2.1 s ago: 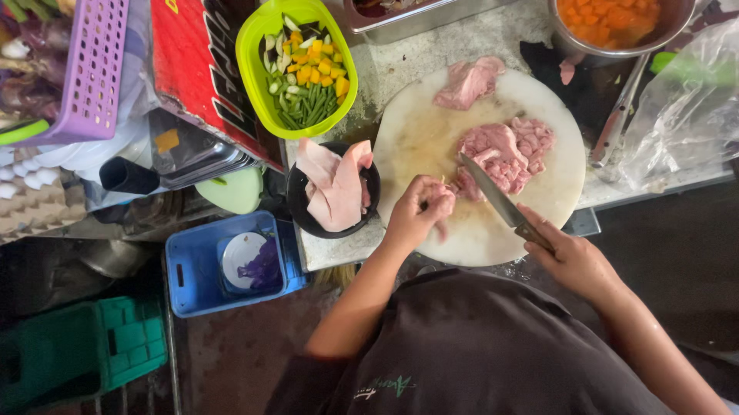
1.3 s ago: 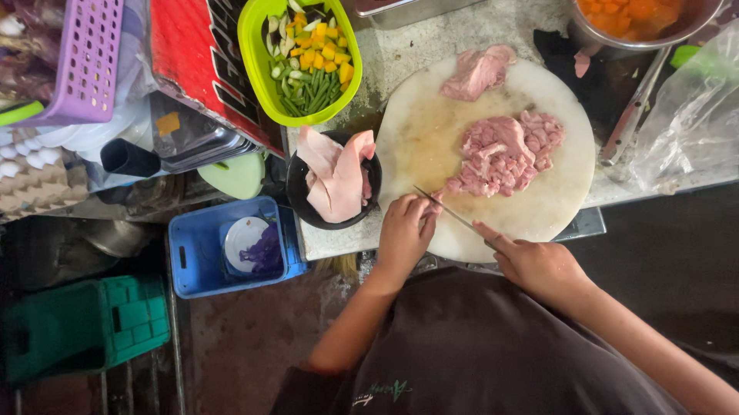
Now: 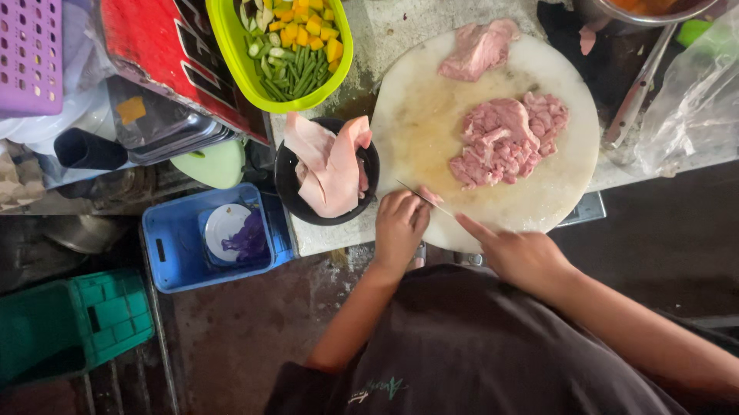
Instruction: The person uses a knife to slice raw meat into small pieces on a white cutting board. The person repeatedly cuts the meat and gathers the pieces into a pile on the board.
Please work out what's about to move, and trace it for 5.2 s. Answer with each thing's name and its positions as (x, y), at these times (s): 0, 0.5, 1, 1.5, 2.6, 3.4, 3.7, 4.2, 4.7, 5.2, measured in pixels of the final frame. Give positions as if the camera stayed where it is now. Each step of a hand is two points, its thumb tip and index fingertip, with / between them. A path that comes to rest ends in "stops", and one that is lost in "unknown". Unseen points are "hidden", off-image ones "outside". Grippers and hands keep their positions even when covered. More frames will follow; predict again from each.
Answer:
wooden-handled kitchen knife: (460, 221) (501, 203) (496, 207) (496, 199) (456, 203) (455, 219) (470, 222) (485, 213) (450, 197) (471, 219)
small strip of raw meat: (424, 198) (429, 200) (437, 195) (442, 179) (438, 202) (424, 207) (417, 208) (437, 198) (431, 195) (427, 196)
left hand: (426, 208)/(419, 203) (421, 208)/(431, 198) (433, 202)/(423, 177) (451, 185)/(445, 184) (443, 207)/(438, 205) (427, 211)/(421, 207) (420, 214)/(417, 203) (445, 209)/(434, 184) (430, 203)/(428, 197) (432, 201)/(427, 196)
right hand: (486, 251)/(461, 208) (515, 230)/(506, 187) (511, 234)/(502, 190) (508, 229)/(505, 185) (482, 236)/(466, 195) (480, 247)/(461, 207) (493, 251)/(472, 205) (502, 239)/(494, 197) (473, 227)/(457, 189) (493, 250)/(478, 209)

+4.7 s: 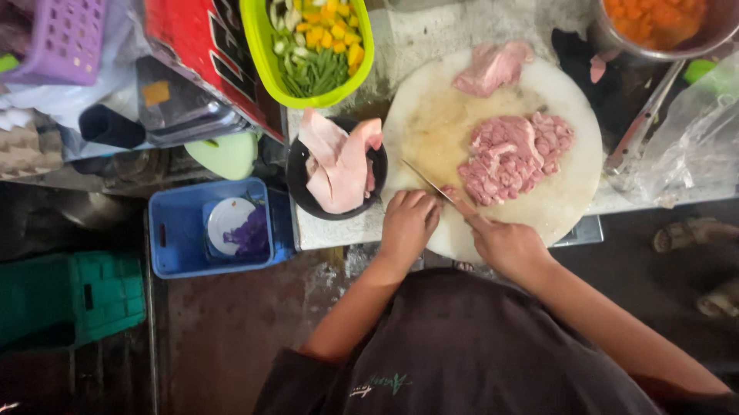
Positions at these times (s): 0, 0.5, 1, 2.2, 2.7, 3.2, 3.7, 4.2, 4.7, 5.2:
wooden-handled kitchen knife: (457, 206) (476, 229) (565, 217) (524, 237) (518, 236) (516, 234) (510, 234) (505, 232) stops
pile of diced raw meat: (515, 164) (515, 164) (523, 170) (538, 157) (510, 165) stops
left hand: (437, 211)/(436, 205) (439, 209)/(434, 204) (496, 185)/(483, 158) (520, 184)/(519, 122) (500, 153)/(491, 142) (486, 183)/(487, 151) (478, 147)/(479, 139) (475, 167)/(474, 160) (478, 145)/(467, 143) (470, 154)/(472, 153)
right hand: (477, 237)/(464, 199) (496, 261)/(484, 220) (561, 254)/(587, 211) (539, 258)/(524, 216) (538, 259)/(521, 217) (535, 259)/(521, 218) (530, 260)/(515, 218) stops

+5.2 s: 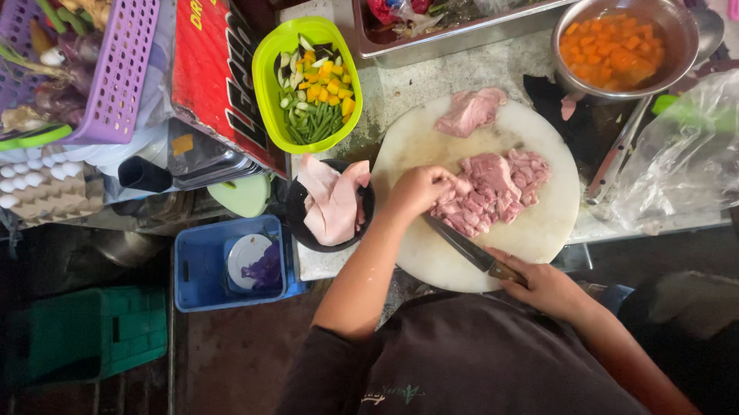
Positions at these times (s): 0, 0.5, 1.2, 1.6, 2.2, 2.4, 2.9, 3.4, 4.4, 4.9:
wooden-handled kitchen knife: (482, 259) (486, 258) (489, 257) (493, 239) (469, 236) (473, 220) (510, 247) (521, 240) stops
pile of diced raw meat: (491, 198) (491, 198) (491, 198) (484, 191) (509, 172) (509, 172) (509, 172) (518, 173) (518, 177) (512, 169)
fatty slab of raw meat: (492, 174) (492, 174) (511, 174) (511, 139) (408, 155) (412, 168) (451, 190) (503, 220) stops
left hand: (450, 186)/(453, 185) (452, 194)/(452, 202) (502, 176)/(504, 163) (507, 138)/(495, 128) (414, 153)/(397, 148) (421, 169)/(402, 161) (475, 193)/(469, 182) (488, 155)/(494, 145) (510, 146)/(505, 125) (503, 163)/(474, 122)
right hand: (504, 285)/(490, 246) (501, 279)/(483, 239) (506, 281)/(495, 243) (512, 262)/(503, 227) (489, 258)/(482, 224) (488, 239)/(481, 209) (528, 281)/(506, 247) (528, 203)/(536, 150) (523, 212)/(529, 177) (531, 196)/(543, 148)

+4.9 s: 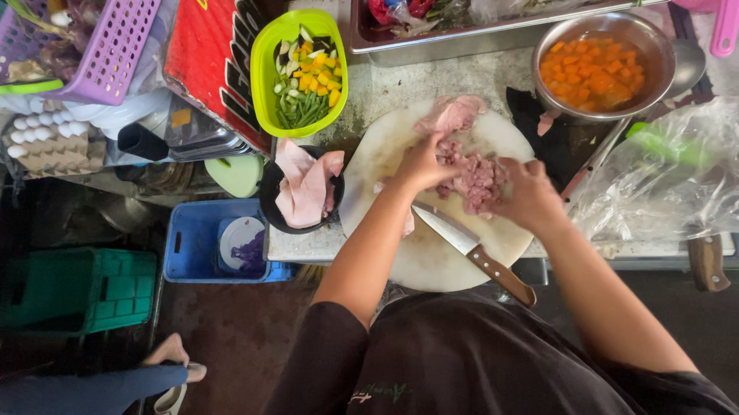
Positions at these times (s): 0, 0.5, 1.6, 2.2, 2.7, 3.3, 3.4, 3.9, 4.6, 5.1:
wooden-handled kitchen knife: (471, 249) (471, 249) (457, 246) (454, 239) (458, 238) (497, 266) (505, 257) (474, 252) (476, 256) (497, 251)
fatty slab of raw meat: (401, 211) (401, 211) (383, 207) (360, 208) (365, 186) (390, 190) (400, 195) (396, 196) (390, 194) (394, 220)
left hand: (465, 171)/(442, 128) (484, 166)/(486, 146) (397, 227)/(392, 217) (383, 222)/(388, 210) (392, 205)/(380, 177) (430, 179)/(441, 173) (424, 182)/(448, 170) (407, 193)/(410, 179) (417, 224)/(414, 220) (466, 156)/(469, 150)
right hand: (487, 207)/(503, 162) (498, 183)/(503, 156) (468, 270)/(471, 238) (456, 260)/(466, 231) (458, 254)/(468, 225) (497, 284)/(499, 271) (507, 272)/(506, 261) (479, 262)/(477, 255) (481, 263)/(478, 256) (505, 262)/(498, 254)

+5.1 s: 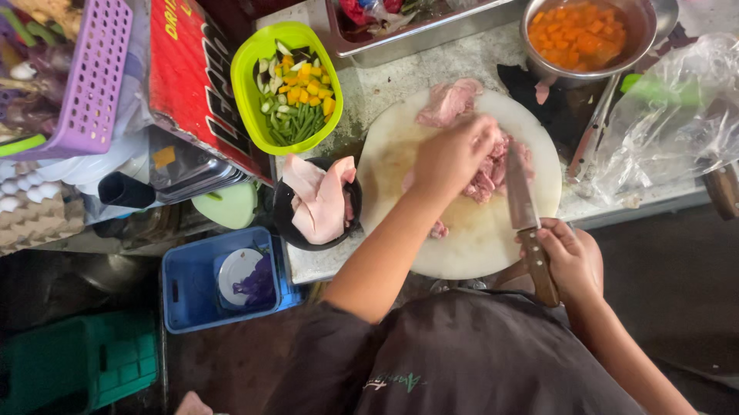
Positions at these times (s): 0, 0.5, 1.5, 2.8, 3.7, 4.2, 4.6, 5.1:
wooden-handled kitchen knife: (527, 224) (524, 223) (449, 231) (435, 220) (429, 221) (457, 231) (452, 218) (461, 223)
fatty slab of raw meat: (430, 213) (423, 204) (397, 197) (399, 196) (402, 194) (409, 200) (418, 177) (418, 177)
left hand: (493, 135)/(492, 129) (424, 194)/(411, 176) (418, 224)/(411, 212) (416, 224)/(406, 215) (416, 226)/(405, 225) (407, 237)/(408, 223) (394, 217)/(394, 214) (405, 236)/(388, 209)
right hand: (539, 232)/(529, 227) (538, 227)/(530, 222) (462, 253)/(457, 222) (456, 251)/(435, 216) (462, 257)/(433, 218) (473, 249)/(449, 211) (468, 246)/(451, 206) (477, 248)/(463, 208)

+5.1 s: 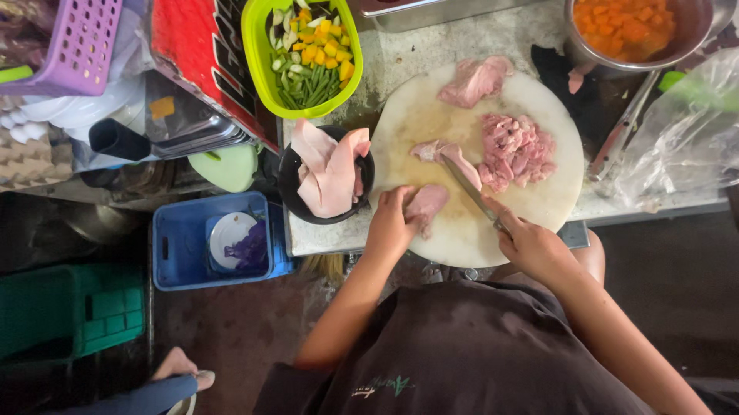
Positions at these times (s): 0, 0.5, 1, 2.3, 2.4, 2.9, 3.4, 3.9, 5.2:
wooden-handled kitchen knife: (486, 210) (487, 210) (490, 212) (469, 232) (470, 233) (447, 205) (441, 201) (458, 221) (496, 218)
left hand: (423, 217)/(408, 187) (431, 215)/(419, 205) (415, 223)/(422, 208) (443, 223)/(429, 207) (442, 221)/(430, 206) (440, 219)/(431, 205) (441, 219)/(433, 206) (440, 216)/(430, 206) (427, 220)/(420, 211)
right hand: (499, 238)/(489, 194) (499, 237)/(490, 193) (500, 237)/(493, 192) (486, 268)/(472, 222) (492, 272)/(477, 227) (466, 235)/(446, 193) (461, 223)/(437, 182) (480, 251)/(459, 208) (506, 254)/(501, 207)

